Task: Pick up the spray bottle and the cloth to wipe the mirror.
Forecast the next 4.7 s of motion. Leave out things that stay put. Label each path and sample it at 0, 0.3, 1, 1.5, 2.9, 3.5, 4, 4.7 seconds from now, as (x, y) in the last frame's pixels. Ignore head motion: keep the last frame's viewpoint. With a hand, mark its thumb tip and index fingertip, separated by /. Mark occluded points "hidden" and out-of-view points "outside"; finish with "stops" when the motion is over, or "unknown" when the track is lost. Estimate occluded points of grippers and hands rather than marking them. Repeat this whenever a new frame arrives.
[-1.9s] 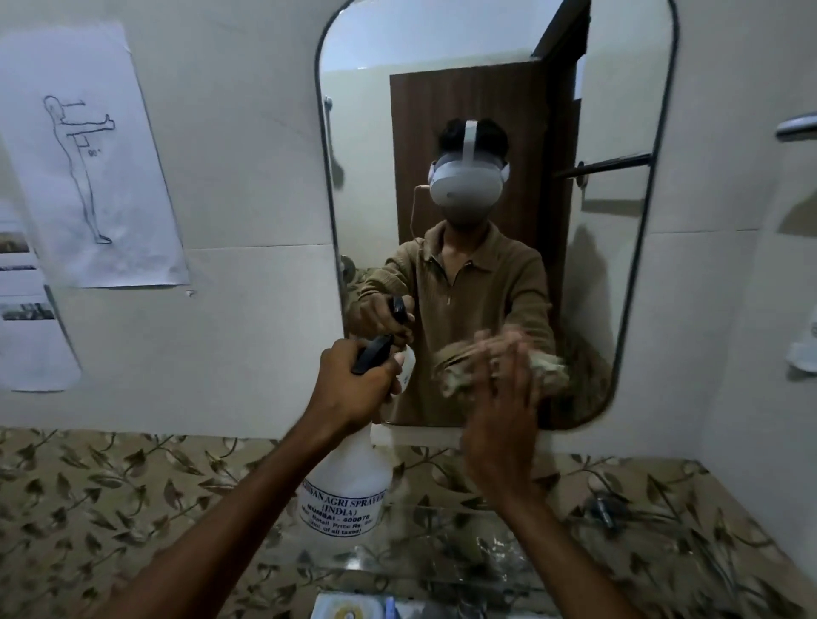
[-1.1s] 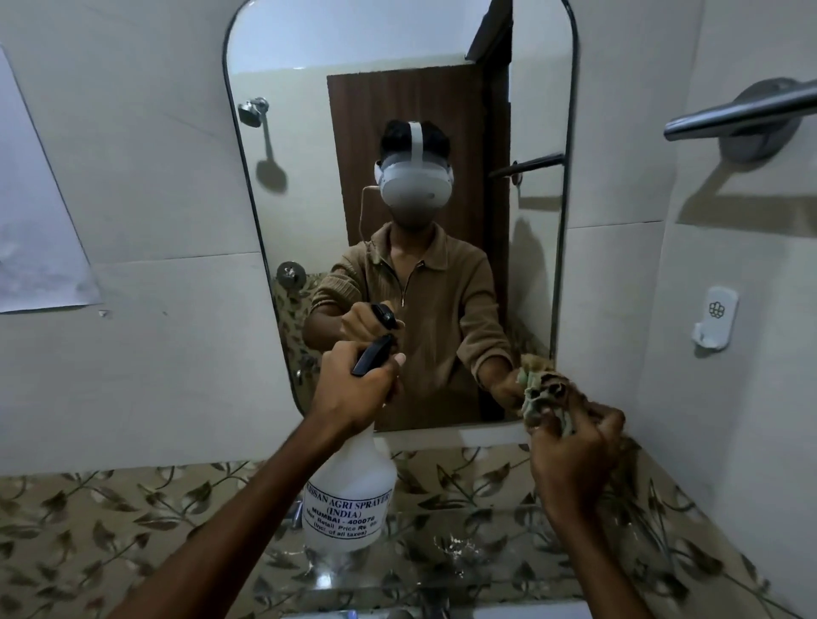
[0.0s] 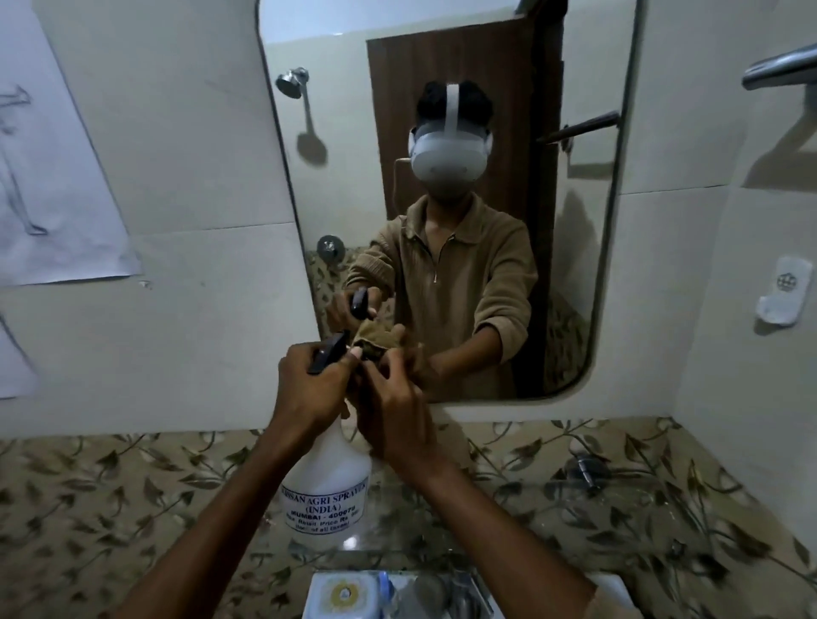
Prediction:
white spray bottle with black nozzle: (325, 475) (296, 491) (340, 455) (389, 383) (401, 219) (287, 238) (250, 254) (291, 302)
pale green and brown cloth: (375, 345) (381, 393) (473, 348) (537, 260) (617, 25) (290, 44) outside (622, 55)
left hand: (353, 347)/(358, 368) (326, 364)/(330, 388) (375, 331)/(381, 347) (447, 257)/(440, 273) (487, 25)/(477, 66) (309, 49)/(321, 78) (275, 72)/(293, 108) (324, 140)/(332, 171)
right hand: (355, 377)/(355, 358) (391, 418)/(382, 398) (476, 366)/(472, 341) (548, 276)/(548, 240) (605, 64)/(633, 8) (337, 131)/(315, 77) (470, 12)/outside (581, 112)/(608, 59)

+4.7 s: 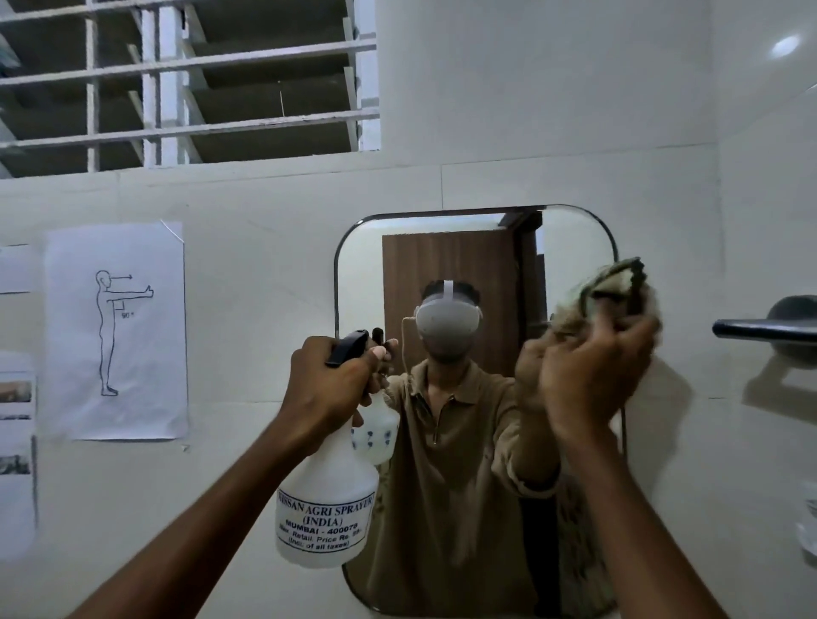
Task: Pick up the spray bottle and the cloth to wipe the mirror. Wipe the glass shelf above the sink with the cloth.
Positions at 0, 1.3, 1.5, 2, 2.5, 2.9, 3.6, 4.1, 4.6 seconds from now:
white spray bottle with black nozzle: (328, 493) (288, 575) (282, 614) outside outside outside outside outside outside
pale green and brown cloth: (610, 299) (364, 401) (489, 412) (393, 469) (582, 523) (439, 557) outside outside outside
left hand: (375, 347)/(380, 374) (352, 418)/(354, 445) (349, 447)/(348, 473) (360, 488)/(358, 518) (353, 545)/(349, 584) (380, 582)/outside outside outside outside
right hand: (584, 334)/(599, 298) (374, 447)/(362, 403) (503, 456)/(494, 417) (403, 513)/(391, 486) (578, 585)/(585, 554) (431, 613)/(429, 588) outside outside outside

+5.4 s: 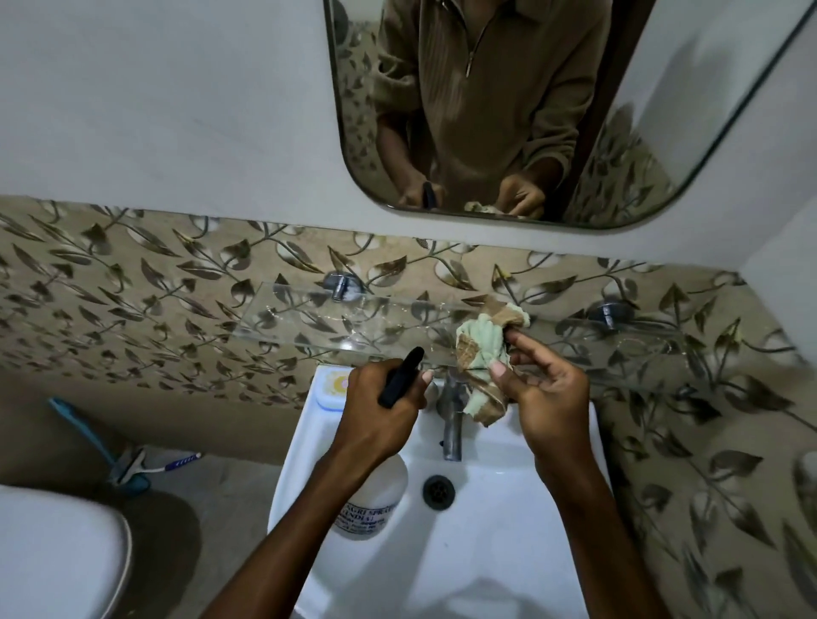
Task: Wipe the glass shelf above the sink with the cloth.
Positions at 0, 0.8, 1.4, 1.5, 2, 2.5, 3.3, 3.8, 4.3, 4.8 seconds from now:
white spray bottle with black nozzle: (373, 485) (485, 495) (546, 477) (547, 481) (522, 484) (491, 483) (489, 489) (472, 488) (431, 494) (400, 494)
pale green and brown cloth: (488, 355) (663, 397) (688, 410) (690, 407) (682, 360) (620, 344) (616, 333) (559, 333) (535, 323) (518, 342)
left hand: (429, 368)/(413, 399) (569, 395)/(528, 420) (637, 391)/(604, 409) (632, 390)/(595, 407) (599, 382)/(566, 403) (560, 377)/(534, 395) (561, 382)/(530, 401) (531, 378)/(511, 402) (478, 372)/(459, 401) (440, 373)/(432, 401)
right hand: (490, 368)/(509, 327) (671, 409)/(700, 378) (691, 424)/(721, 388) (696, 424)/(726, 387) (673, 377)/(700, 336) (633, 366)/(643, 359) (588, 363)/(620, 340) (561, 370)/(558, 315) (534, 340)/(535, 304) (530, 357)/(518, 318)

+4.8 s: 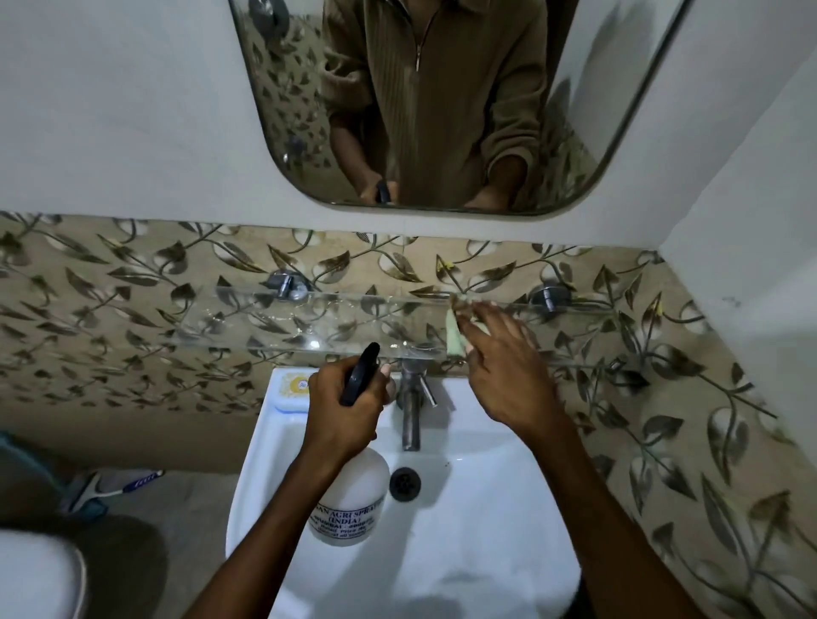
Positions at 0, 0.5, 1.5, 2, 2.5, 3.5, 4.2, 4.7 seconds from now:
white spray bottle with black nozzle: (350, 488) (333, 492) (335, 491) (337, 497) (344, 491) (363, 481) (365, 482) (389, 476)
pale green and brown cloth: (462, 329) (400, 366) (413, 361) (441, 332) (432, 329) (560, 343) (537, 349) (489, 338)
left hand: (384, 365)/(380, 394) (368, 365)/(365, 388) (371, 366)/(368, 392) (373, 369)/(367, 398) (383, 365)/(378, 394) (406, 356)/(395, 383) (400, 356)/(394, 386) (438, 352)/(424, 383)
right hand: (474, 343)/(461, 306) (430, 375)/(401, 355) (422, 372)/(411, 351) (495, 301)/(491, 277) (402, 354)/(396, 319) (550, 373)/(526, 332) (533, 369)/(504, 345) (481, 375)/(453, 333)

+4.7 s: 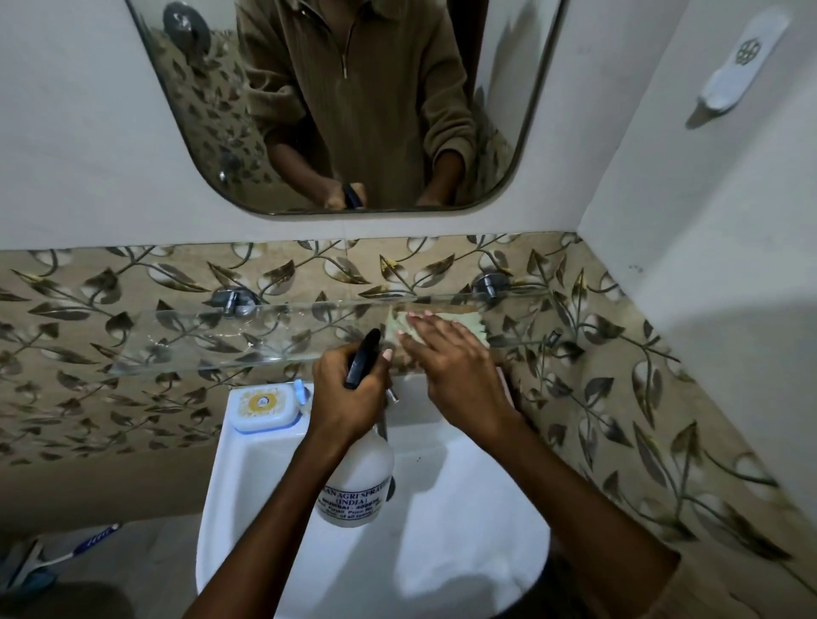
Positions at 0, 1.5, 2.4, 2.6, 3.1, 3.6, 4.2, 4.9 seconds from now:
white spray bottle with black nozzle: (355, 472) (371, 487) (251, 504) (191, 515) (140, 491) (139, 492) (138, 502) (119, 518)
pale green and brown cloth: (438, 328) (463, 341) (381, 321) (367, 323) (320, 325) (256, 329) (238, 339) (174, 353)
left hand: (389, 346)/(380, 378) (404, 361)/(397, 393) (264, 362)/(251, 403) (218, 370)/(206, 415) (186, 364)/(189, 390) (168, 369)/(166, 397) (159, 378)/(167, 407) (119, 381)/(137, 408)
right hand: (435, 364)/(403, 328) (454, 366)/(431, 337) (355, 336)/(348, 313) (340, 332)/(341, 309) (296, 336)/(310, 309) (225, 350)/(228, 316) (203, 367)/(199, 329) (159, 397)/(119, 363)

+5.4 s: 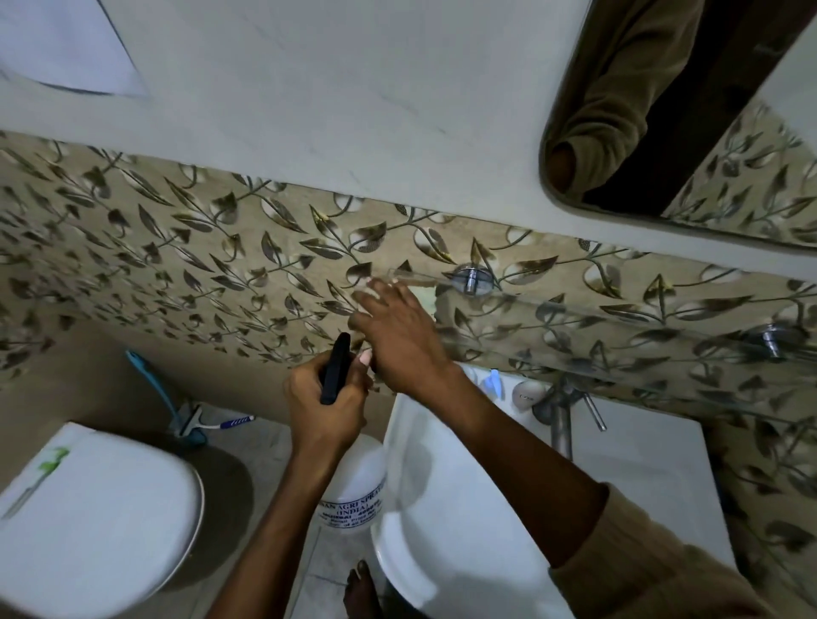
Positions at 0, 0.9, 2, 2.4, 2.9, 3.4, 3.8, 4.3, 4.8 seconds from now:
white spray bottle with black nozzle: (352, 477) (322, 479) (334, 484) (342, 481) (349, 472) (375, 463) (380, 463) (366, 472) (372, 468)
pale green and brown cloth: (419, 303) (368, 322) (418, 425) (402, 322) (440, 313) (497, 365) (461, 349) (435, 298) (425, 303)
left hand: (365, 349)/(363, 374) (321, 353)/(326, 377) (338, 354)/(340, 380) (349, 348)/(350, 375) (370, 339)/(363, 370) (395, 338)/(387, 368) (401, 337)/(389, 365) (381, 344)/(378, 371) (393, 341)/(384, 372)
right hand: (367, 348)/(353, 320) (357, 336)/(371, 325) (442, 423)/(409, 410) (440, 308)/(412, 306) (486, 311)/(466, 305) (521, 354)/(485, 342) (470, 311)/(445, 319) (406, 315)/(408, 282) (400, 336)/(394, 288)

